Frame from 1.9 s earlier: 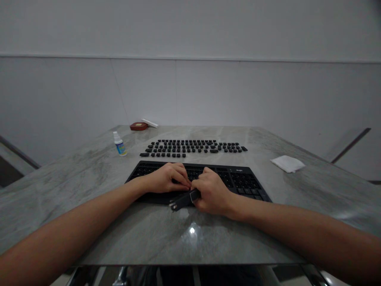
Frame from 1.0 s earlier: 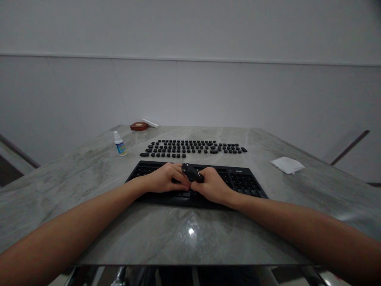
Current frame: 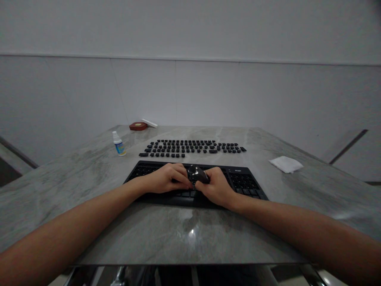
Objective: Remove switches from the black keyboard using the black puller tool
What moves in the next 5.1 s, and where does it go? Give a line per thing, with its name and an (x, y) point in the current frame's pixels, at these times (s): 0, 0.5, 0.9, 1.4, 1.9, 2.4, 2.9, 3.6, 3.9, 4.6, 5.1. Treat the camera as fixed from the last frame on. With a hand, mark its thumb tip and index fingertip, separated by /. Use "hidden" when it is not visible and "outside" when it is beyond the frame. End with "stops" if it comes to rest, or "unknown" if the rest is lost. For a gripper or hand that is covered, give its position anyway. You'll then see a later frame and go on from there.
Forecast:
black keycap puller tool: (198, 175) (198, 174) (198, 174) (197, 174) (198, 173) (203, 168) (216, 156) (213, 158) (213, 158) (200, 180) (209, 204)
small black keycap: hidden hidden hidden hidden (180, 170) (182, 156) (188, 154) stops
left hand: (189, 188)/(193, 190) (181, 185)/(189, 181) (182, 181)/(186, 180) (184, 183)/(186, 181) (181, 175)/(186, 171) (180, 158)/(183, 155) (187, 155)/(189, 153) (186, 157)/(191, 149) (186, 158)/(191, 150) (189, 182)/(194, 187) (189, 186)/(193, 191)
right hand: (199, 182)/(207, 187) (198, 183)/(204, 188) (198, 184)/(207, 187) (198, 183)/(207, 188) (199, 183)/(207, 186) (198, 179)/(207, 183) (203, 170)/(210, 175) (201, 171)/(209, 176) (201, 171)/(208, 177) (194, 183)/(202, 189) (198, 192)/(193, 187)

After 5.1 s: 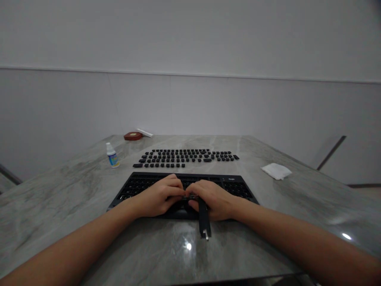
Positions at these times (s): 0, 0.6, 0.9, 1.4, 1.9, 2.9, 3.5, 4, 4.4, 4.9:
black keycap puller tool: (204, 216) (204, 220) (203, 223) (202, 220) (195, 215) (190, 219) (188, 196) (191, 184) (190, 188) (191, 189)
left hand: (183, 197)/(188, 203) (182, 199)/(190, 202) (183, 200)/(188, 203) (183, 197)/(186, 200) (180, 195)/(182, 198) (180, 196)/(181, 201) (177, 198)/(178, 204) (179, 200)/(183, 205) (179, 201)/(182, 206) (181, 201)/(189, 202)
right hand: (192, 204)/(187, 199) (196, 203)/(191, 201) (196, 206)/(194, 207) (194, 203)/(190, 203) (194, 203)/(189, 202) (195, 204)/(185, 201) (196, 198)/(186, 192) (193, 192)/(190, 192) (194, 195)/(189, 193) (195, 196)/(190, 195)

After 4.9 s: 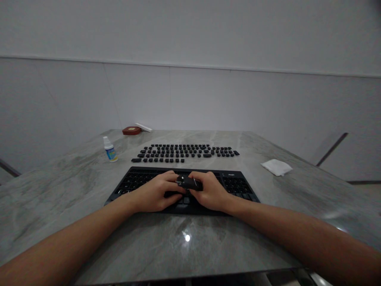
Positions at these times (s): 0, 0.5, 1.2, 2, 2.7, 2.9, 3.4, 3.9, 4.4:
black keycap puller tool: (190, 184) (189, 192) (190, 189) (189, 197) (198, 178) (198, 178) (198, 179) (199, 181) (206, 167)
small black keycap: hidden hidden hidden hidden hidden hidden hidden (180, 184) (185, 159)
left hand: (180, 196)/(189, 196) (180, 195)/(181, 200) (179, 191)/(177, 197) (183, 195)/(185, 199) (179, 193)/(185, 184) (180, 190)/(185, 183) (180, 190)/(185, 183) (180, 185)/(179, 185) (183, 163)/(186, 157)
right hand: (194, 190)/(189, 189) (194, 193)/(186, 193) (194, 193)/(186, 192) (196, 194)/(187, 195) (197, 183)/(194, 187) (197, 183)/(194, 187) (197, 183)/(195, 187) (198, 183)/(197, 188) (201, 175)/(196, 178)

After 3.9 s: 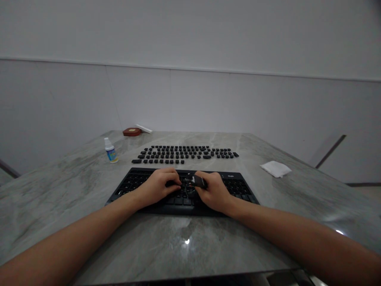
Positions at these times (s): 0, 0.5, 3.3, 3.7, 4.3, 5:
black keycap puller tool: (198, 182) (205, 169) (213, 161) (211, 162) (194, 201) (195, 191)
small black keycap: (180, 185) (184, 160) (189, 161) stops
left hand: (180, 186)/(179, 187) (183, 165)/(186, 159) unknown
right hand: (198, 185)/(197, 190) (200, 177)/(196, 180) (203, 172)/(200, 174) (201, 173)/(198, 175) (201, 192)/(190, 189) (202, 193)/(195, 190)

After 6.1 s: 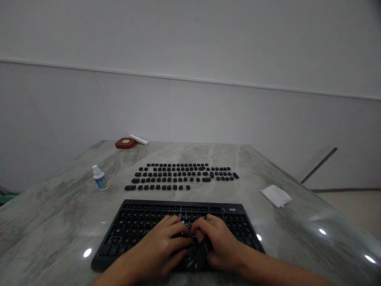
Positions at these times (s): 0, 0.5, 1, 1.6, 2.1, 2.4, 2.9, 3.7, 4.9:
black keycap puller tool: (199, 254) (199, 227) (201, 223) (203, 222) (196, 227) (196, 225) (198, 222) (200, 217) (200, 215)
left hand: (184, 251)/(194, 248) (183, 249)/(188, 241) (188, 248)/(192, 243) (188, 248)/(190, 234) (187, 236)/(185, 235) (187, 236)/(188, 235) (191, 245)/(194, 244) (191, 236)/(192, 239) (193, 243)/(193, 239)
right hand: (201, 247)/(193, 237) (200, 237)/(193, 230) (197, 231)/(194, 227) (199, 232)/(196, 228) (199, 234)/(194, 226) (199, 233)/(195, 227) (199, 232)/(194, 227) (197, 228)/(194, 226) (198, 225)/(192, 222)

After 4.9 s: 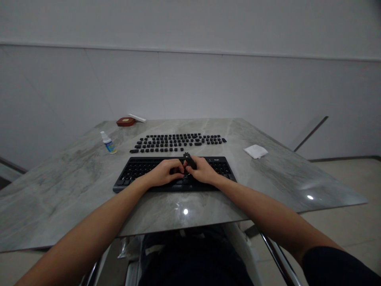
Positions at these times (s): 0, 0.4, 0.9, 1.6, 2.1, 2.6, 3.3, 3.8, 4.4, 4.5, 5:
black keycap puller tool: (190, 161) (188, 166) (184, 179) (182, 187) (190, 162) (187, 171) (185, 177) (183, 185) (202, 158) (207, 155) (209, 151)
left hand: (183, 176)/(184, 175) (184, 178)/(186, 179) (183, 178)/(183, 181) (184, 179)/(185, 180) (184, 178)/(185, 179) (184, 178)/(182, 180) (182, 177)/(181, 181) (185, 178)/(184, 181) (184, 174)/(190, 166) (184, 172)/(189, 163) (183, 166)/(183, 163)
right hand: (188, 168)/(184, 166) (190, 171)/(185, 172) (189, 178)/(182, 174) (187, 179)/(185, 177) (190, 169)/(185, 172) (189, 174)/(185, 173) (189, 176)/(184, 175) (188, 180)/(185, 180) (199, 163)/(193, 166) (201, 161)/(196, 164) (204, 157)/(198, 160)

